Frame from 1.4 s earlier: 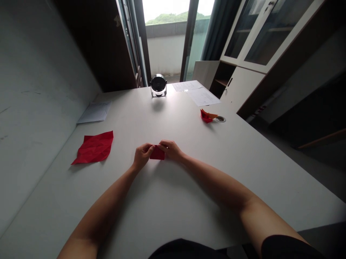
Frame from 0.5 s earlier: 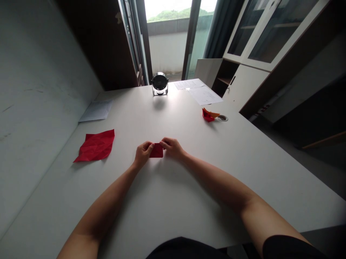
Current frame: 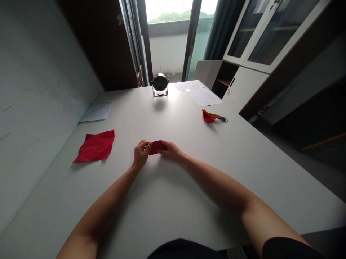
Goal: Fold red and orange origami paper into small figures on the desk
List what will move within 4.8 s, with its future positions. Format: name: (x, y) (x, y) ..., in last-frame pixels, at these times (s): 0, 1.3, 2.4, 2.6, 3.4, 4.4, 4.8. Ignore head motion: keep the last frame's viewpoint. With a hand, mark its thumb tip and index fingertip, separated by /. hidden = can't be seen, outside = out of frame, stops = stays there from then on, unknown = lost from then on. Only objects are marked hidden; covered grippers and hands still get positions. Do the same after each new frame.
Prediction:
left hand: (152, 143)/(154, 146) (153, 144)/(153, 153) (155, 146)/(157, 150) stops
right hand: (158, 151)/(156, 147) (159, 149)/(160, 146) (160, 144)/(162, 146) (162, 142)/(164, 147) stops

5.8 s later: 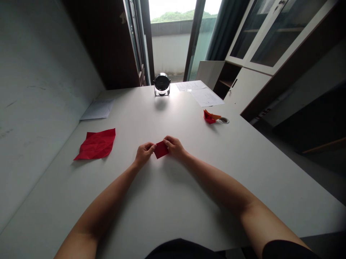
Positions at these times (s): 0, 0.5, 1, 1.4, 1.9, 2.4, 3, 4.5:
small folded red origami boat: (161, 150) (162, 149) (159, 139) (157, 137) (156, 142) (157, 138) (158, 143) (158, 145)
left hand: (156, 146)/(157, 149) (156, 146)/(157, 149) (155, 144)/(156, 144) (155, 143)/(155, 144) (154, 144)/(153, 141) (155, 144)/(154, 142) (156, 145)/(156, 142) (155, 145)/(157, 145)

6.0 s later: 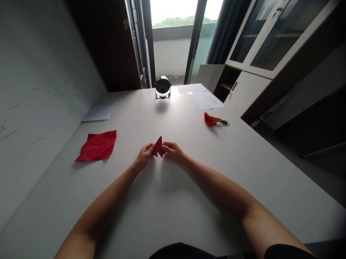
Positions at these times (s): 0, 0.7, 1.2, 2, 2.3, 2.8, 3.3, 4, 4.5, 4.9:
left hand: (156, 146)/(158, 149) (162, 152)/(160, 145) (157, 149)/(159, 146) (157, 148)/(155, 144) (157, 147)/(156, 147) (157, 147)/(156, 147) (156, 147)/(157, 148) (156, 147)/(156, 147) (158, 149)/(159, 150) (155, 149)/(155, 150)
right hand: (162, 146)/(161, 151) (162, 149)/(165, 147) (164, 147)/(163, 144) (158, 152)/(158, 149) (159, 152)/(159, 151) (158, 153)/(159, 152) (159, 149)/(160, 149) stops

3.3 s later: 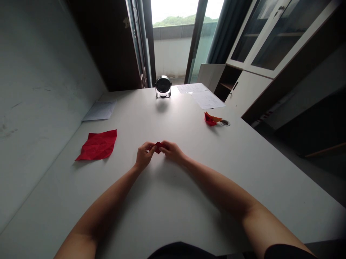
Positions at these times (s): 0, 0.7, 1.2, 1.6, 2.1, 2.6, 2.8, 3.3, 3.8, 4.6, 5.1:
left hand: (157, 146)/(157, 147) (156, 147)/(157, 147) (159, 149)/(159, 149) (155, 148)/(156, 149) (148, 144)/(149, 143) (147, 143)/(148, 142) (147, 142)/(147, 142) (150, 142)/(152, 141) (153, 144)/(156, 144) (158, 148)/(158, 149) (159, 149)/(157, 148)

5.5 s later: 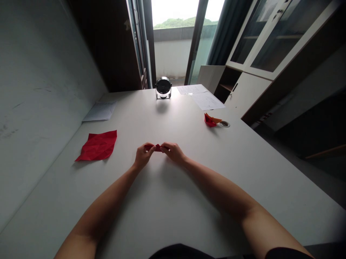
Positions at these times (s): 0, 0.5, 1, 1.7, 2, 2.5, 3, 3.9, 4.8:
small folded red origami boat: (157, 148) (156, 147) (157, 147) (158, 146) (159, 146) (158, 148) (159, 145) (156, 144) (205, 125)
left hand: (155, 147)/(155, 147) (148, 142)/(152, 148) (151, 144)/(154, 149) (156, 147)/(156, 149) (155, 147)/(154, 151) (157, 149)/(156, 154) (154, 146)/(155, 151) (145, 141)/(149, 145) (154, 149)/(157, 149)
right hand: (161, 149)/(161, 151) (162, 148)/(163, 151) (161, 150)/(162, 152) (160, 151)/(163, 154) (160, 151)/(163, 153) (159, 152)/(160, 153) (160, 150)/(161, 151) (166, 142)/(166, 148) (211, 128)/(211, 128)

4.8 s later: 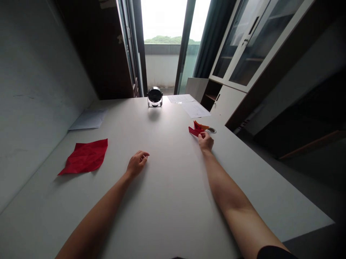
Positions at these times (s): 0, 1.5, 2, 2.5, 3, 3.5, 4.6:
creased red origami sheet: (85, 157) (86, 155) (145, 150) (149, 156) (148, 161) (149, 161) (150, 159)
left hand: (147, 156)/(150, 157) (98, 162)/(95, 155) (136, 153)/(140, 147) (134, 163)/(141, 157) (141, 167)/(146, 161) (140, 161)/(142, 155) (146, 166)/(148, 156)
right hand: (200, 135)/(200, 135) (194, 133)/(193, 131) (163, 157)/(158, 151) (164, 153)/(158, 145) (159, 160)/(148, 160) (157, 167)/(153, 166) (154, 168)/(150, 155)

